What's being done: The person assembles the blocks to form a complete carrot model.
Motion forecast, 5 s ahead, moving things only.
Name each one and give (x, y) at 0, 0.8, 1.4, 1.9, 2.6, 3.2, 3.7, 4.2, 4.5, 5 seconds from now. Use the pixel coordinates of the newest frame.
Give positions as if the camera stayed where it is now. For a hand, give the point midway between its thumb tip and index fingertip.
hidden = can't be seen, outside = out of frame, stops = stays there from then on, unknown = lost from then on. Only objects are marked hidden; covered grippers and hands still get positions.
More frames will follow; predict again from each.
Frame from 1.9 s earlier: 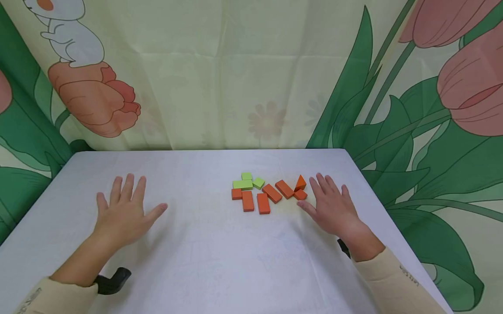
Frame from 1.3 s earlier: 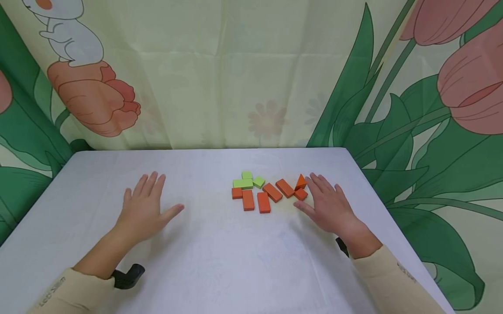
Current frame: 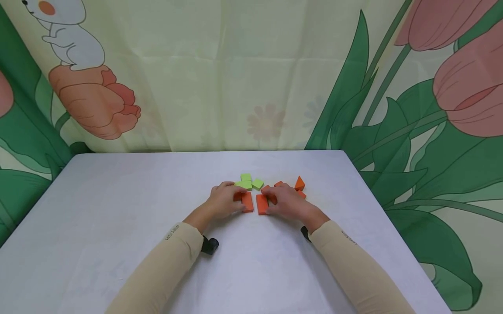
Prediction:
orange rectangular block: (248, 202) (250, 223) (247, 227) (248, 227) (248, 228) (248, 228) (248, 228) (249, 228) (252, 228) (254, 228)
orange rectangular block: (262, 204) (263, 221) (258, 226) (259, 226) (259, 226) (259, 226) (259, 226) (260, 226) (263, 227) (266, 227)
orange rectangular block: (265, 189) (265, 189) (265, 189) (265, 189) (273, 198) (274, 210) (272, 223) (272, 226) (274, 226) (277, 226)
left hand: (249, 201) (252, 223) (250, 227) (251, 228) (251, 228) (251, 228) (250, 229) (252, 228) (254, 229) (257, 229)
right hand: (266, 203) (266, 220) (261, 225) (269, 206) (273, 203) (278, 210) (276, 222) (275, 226) (276, 227) (279, 227)

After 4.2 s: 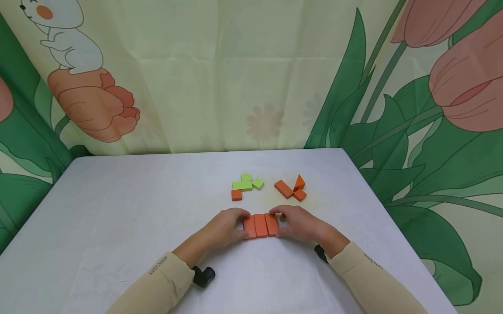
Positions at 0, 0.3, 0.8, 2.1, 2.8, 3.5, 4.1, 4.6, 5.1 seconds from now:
green rectangular block: (242, 186) (242, 186) (242, 186) (243, 185) (243, 185) (245, 190) (254, 198) (260, 205) (264, 208)
left hand: (252, 227) (255, 228) (257, 227) (242, 187) (243, 189) (242, 194) (249, 199) (256, 205) (260, 210)

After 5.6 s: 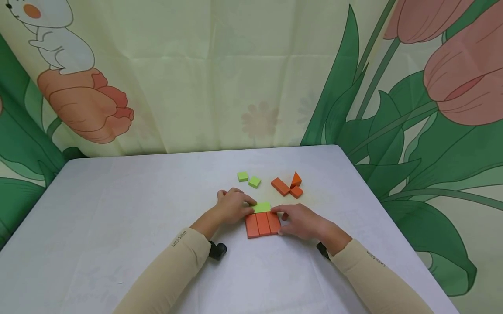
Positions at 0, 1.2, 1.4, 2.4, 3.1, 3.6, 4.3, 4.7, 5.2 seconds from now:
green square block: (255, 181) (255, 181) (255, 181) (255, 181) (255, 181) (255, 181) (253, 182) (258, 186) (266, 193)
left hand: (257, 209) (259, 224) stops
right hand: (277, 223) (277, 221) (276, 220) (275, 222) (271, 193) (263, 182) (258, 182) (263, 185) (272, 193)

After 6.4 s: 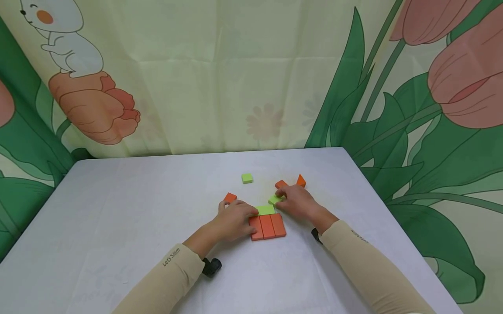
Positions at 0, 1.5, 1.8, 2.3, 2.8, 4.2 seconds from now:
green square block: (247, 178) (247, 178) (247, 178) (247, 178) (247, 178) (246, 192)
left hand: (260, 223) (260, 223) (261, 223) (252, 192) (248, 179) (246, 191)
right hand: (279, 201) (277, 209) stops

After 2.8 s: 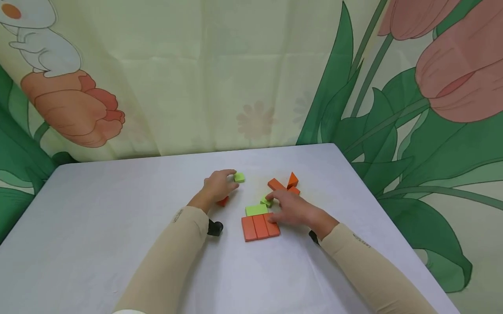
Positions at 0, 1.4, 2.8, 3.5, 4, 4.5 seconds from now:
green square block: (239, 178) (238, 193) (240, 195) (241, 201) stops
left hand: (239, 179) (238, 191) (244, 194) (245, 201) stops

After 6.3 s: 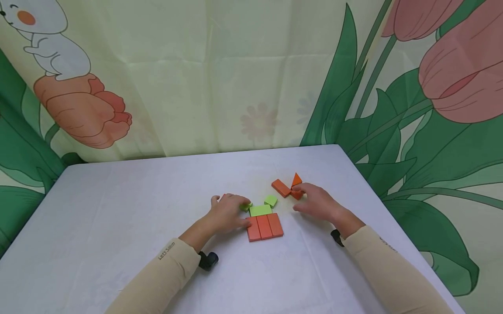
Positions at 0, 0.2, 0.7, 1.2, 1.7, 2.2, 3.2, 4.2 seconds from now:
orange square block: (297, 194) (298, 194) (296, 195) (293, 197) (290, 203) (289, 203) (277, 230) (275, 241)
right hand: (296, 198) (300, 199) (300, 198) (296, 197) (293, 202) (294, 203) (281, 230) (278, 243)

